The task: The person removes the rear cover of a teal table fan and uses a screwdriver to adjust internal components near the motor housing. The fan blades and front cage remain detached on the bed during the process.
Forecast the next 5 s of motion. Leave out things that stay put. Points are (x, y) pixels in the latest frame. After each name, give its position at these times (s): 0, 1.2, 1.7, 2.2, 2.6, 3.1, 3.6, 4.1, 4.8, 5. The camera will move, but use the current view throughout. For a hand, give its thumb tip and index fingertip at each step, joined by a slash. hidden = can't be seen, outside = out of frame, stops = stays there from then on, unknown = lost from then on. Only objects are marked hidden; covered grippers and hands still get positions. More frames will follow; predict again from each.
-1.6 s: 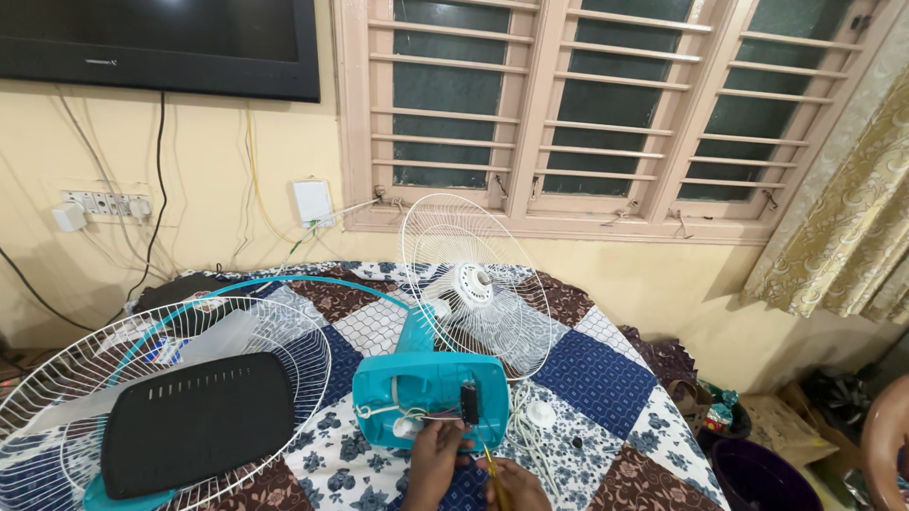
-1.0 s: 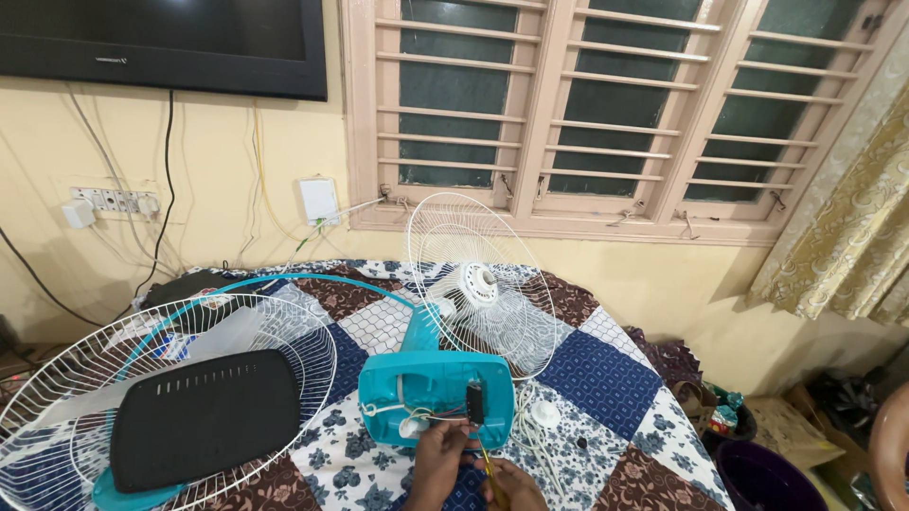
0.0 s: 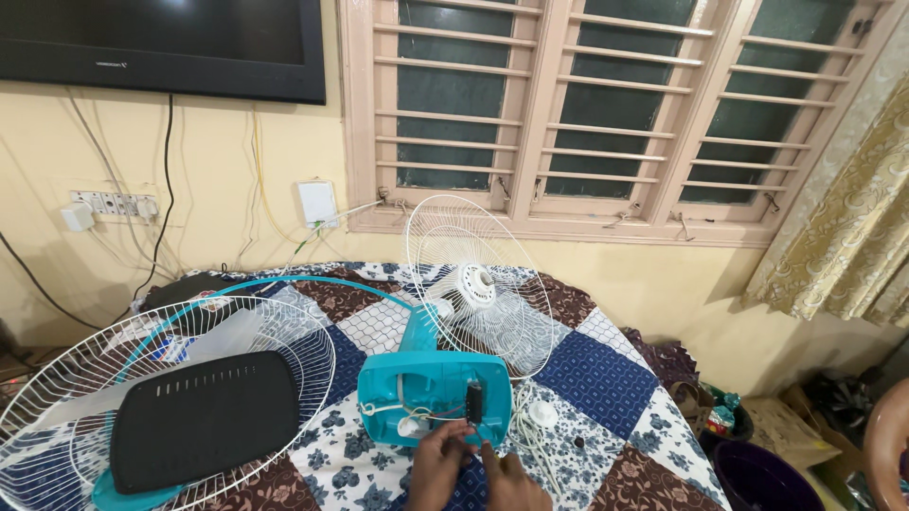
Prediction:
yellow-handled screwdriver: (483, 446) (486, 474) (485, 474) (481, 459) (487, 446) (498, 480) (485, 467) (484, 465) (487, 449) (503, 451)
left hand: (461, 437)/(467, 424) (472, 408)/(458, 349) (471, 407)/(457, 349) (472, 406)/(458, 349) (469, 408)/(457, 346) (456, 416)/(450, 374) (464, 401)/(456, 344) (463, 403)/(456, 346) (465, 407)/(457, 349) (458, 409)/(446, 344)
right hand: (493, 482)/(486, 436) (492, 467)/(468, 463) (489, 464)/(468, 461) (478, 468)/(471, 463) (491, 470)/(492, 439) (505, 469)/(484, 462) (495, 467)/(474, 461) (494, 465)/(472, 459) (493, 478)/(491, 443) (505, 461)/(505, 432)

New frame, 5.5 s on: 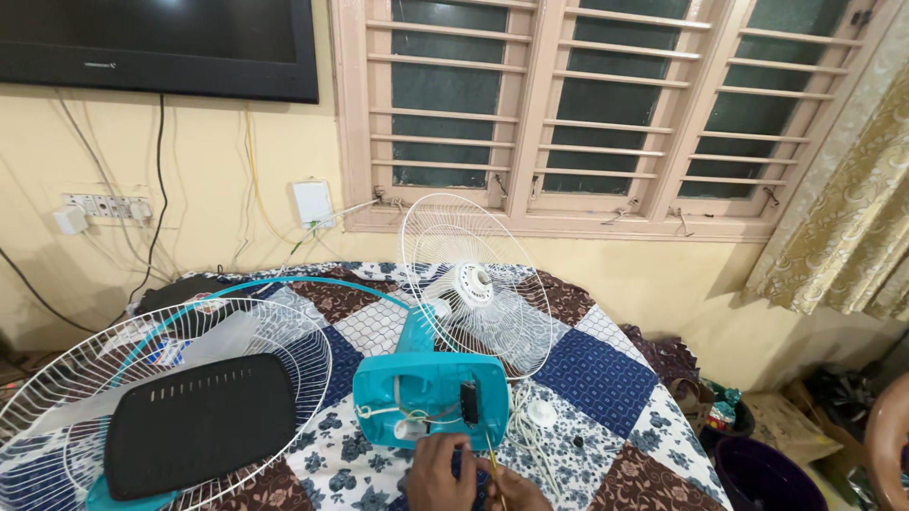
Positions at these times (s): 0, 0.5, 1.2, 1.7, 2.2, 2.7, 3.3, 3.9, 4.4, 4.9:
yellow-handled screwdriver: (496, 470) (486, 470) (486, 466) (478, 442) (474, 434) (485, 470) (484, 465) (483, 464) (479, 445) (500, 460)
left hand: (467, 448)/(465, 439) (453, 425)/(458, 419) (454, 423)/(463, 418) (457, 429)/(463, 419) (448, 434)/(446, 418) (469, 385)/(462, 343) (464, 411)/(458, 346) (466, 412)/(459, 348) (466, 412)/(461, 344) (458, 450)/(451, 422)
right hand: (497, 462)/(477, 459) (489, 463)/(469, 464) (490, 460)/(470, 460) (480, 459)/(478, 428) (493, 466)/(478, 429) (495, 464)/(471, 464) (487, 462)/(471, 459) (488, 460)/(472, 460) (497, 479)/(485, 440) (503, 469)/(495, 458)

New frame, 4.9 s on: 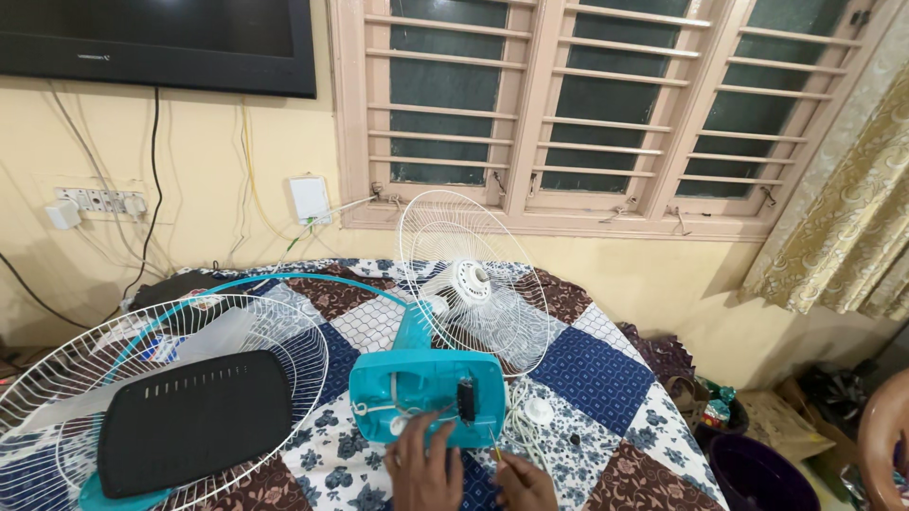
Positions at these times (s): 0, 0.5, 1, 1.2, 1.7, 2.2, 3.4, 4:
yellow-handled screwdriver: (498, 457) (481, 468) (474, 456) (478, 452) (505, 450) (502, 460) (470, 443) (463, 479)
left hand: (456, 447)/(449, 419) (437, 390)/(432, 364) (427, 374)/(425, 344) (430, 373)/(425, 342) (436, 411)/(422, 373) (451, 434)/(458, 425) (470, 448)/(477, 446) (459, 449)/(471, 442)
right hand: (501, 466)/(493, 455) (489, 459)/(468, 458) (474, 461)/(469, 453) (476, 462)/(474, 453) (496, 448)/(499, 429) (507, 464)/(490, 463) (467, 462)/(483, 433) (493, 461)/(492, 445)

